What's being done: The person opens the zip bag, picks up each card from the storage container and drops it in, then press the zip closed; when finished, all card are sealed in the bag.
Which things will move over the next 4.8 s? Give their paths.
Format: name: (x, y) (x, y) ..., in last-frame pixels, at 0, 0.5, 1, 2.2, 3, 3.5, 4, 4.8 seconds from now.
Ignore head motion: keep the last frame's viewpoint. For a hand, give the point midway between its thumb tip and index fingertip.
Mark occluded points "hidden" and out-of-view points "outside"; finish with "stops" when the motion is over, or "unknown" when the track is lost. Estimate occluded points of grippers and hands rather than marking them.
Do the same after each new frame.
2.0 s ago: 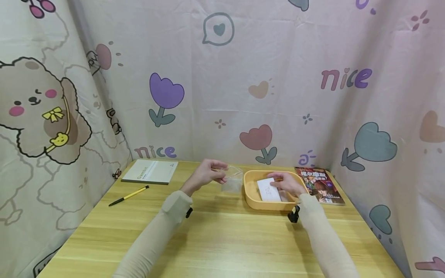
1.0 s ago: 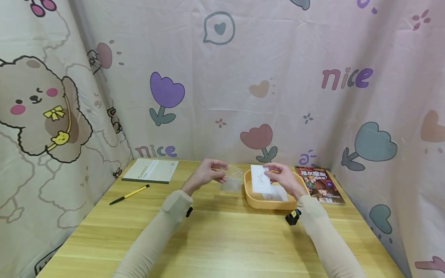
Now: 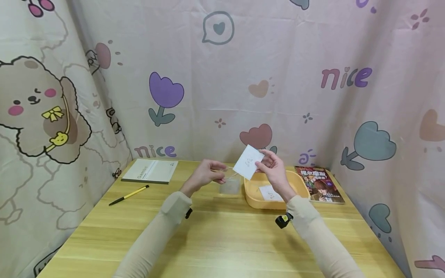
white paper card: (248, 161) (243, 156) (237, 162) (232, 178) hidden hidden hidden hidden
right hand: (254, 158) (250, 154) (243, 157) (235, 172) (244, 173) (254, 178) (265, 184) (269, 192)

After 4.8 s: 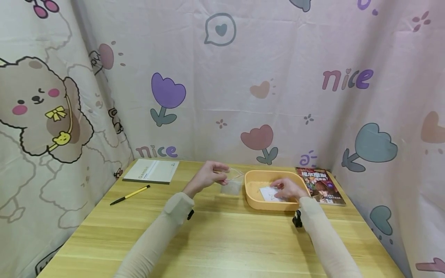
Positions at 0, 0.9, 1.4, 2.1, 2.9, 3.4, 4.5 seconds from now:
white paper card: (273, 194) (272, 192) (268, 189) (262, 179) (255, 166) (251, 159) (236, 166)
right hand: (270, 193) (270, 186) (268, 181) (264, 172) (260, 161) (258, 155) (237, 158)

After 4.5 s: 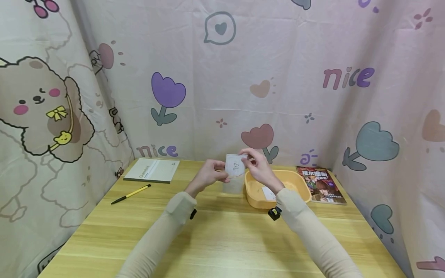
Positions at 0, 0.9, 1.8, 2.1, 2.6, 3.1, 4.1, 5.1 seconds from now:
white paper card: (236, 165) (234, 172) (230, 185) hidden hidden hidden hidden hidden
right hand: (237, 157) (235, 163) (237, 172) (241, 172) (254, 177) (269, 185) (271, 195) (271, 188)

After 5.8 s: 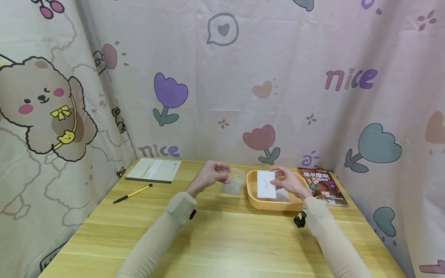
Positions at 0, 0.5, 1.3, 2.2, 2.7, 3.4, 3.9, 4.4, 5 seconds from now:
white paper card: (266, 185) (262, 171) (248, 156) (238, 167) (235, 175) (233, 185) hidden hidden hidden
right hand: (267, 178) (265, 166) (255, 155) (242, 165) (239, 169) (240, 173) (252, 174) (267, 182) (277, 192)

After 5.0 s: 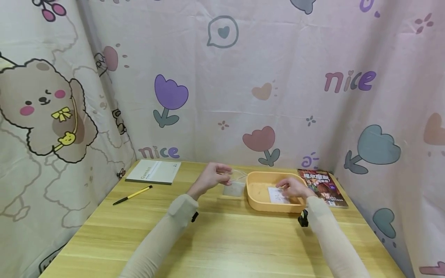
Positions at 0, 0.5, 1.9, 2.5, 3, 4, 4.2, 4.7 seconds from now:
white paper card: (278, 195) (278, 195) (272, 190) (265, 180) (263, 170) (252, 159) (250, 157) (245, 165)
right hand: (277, 193) (277, 197) (273, 181) (268, 173) (267, 164) (259, 157) (257, 157) (250, 161)

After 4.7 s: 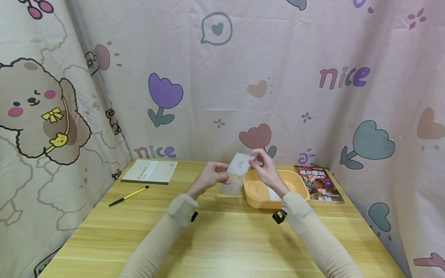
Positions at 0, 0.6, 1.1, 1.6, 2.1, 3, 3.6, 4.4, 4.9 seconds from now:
white paper card: (239, 164) (236, 175) (233, 181) hidden hidden hidden hidden hidden hidden
white paper card: (273, 195) (273, 195) (273, 195) (273, 195) (273, 195) (273, 195) (273, 195) (274, 190) (268, 178)
right hand: (246, 159) (240, 168) (239, 174) (243, 174) (256, 179) (275, 189) (276, 194) (271, 182) (268, 170)

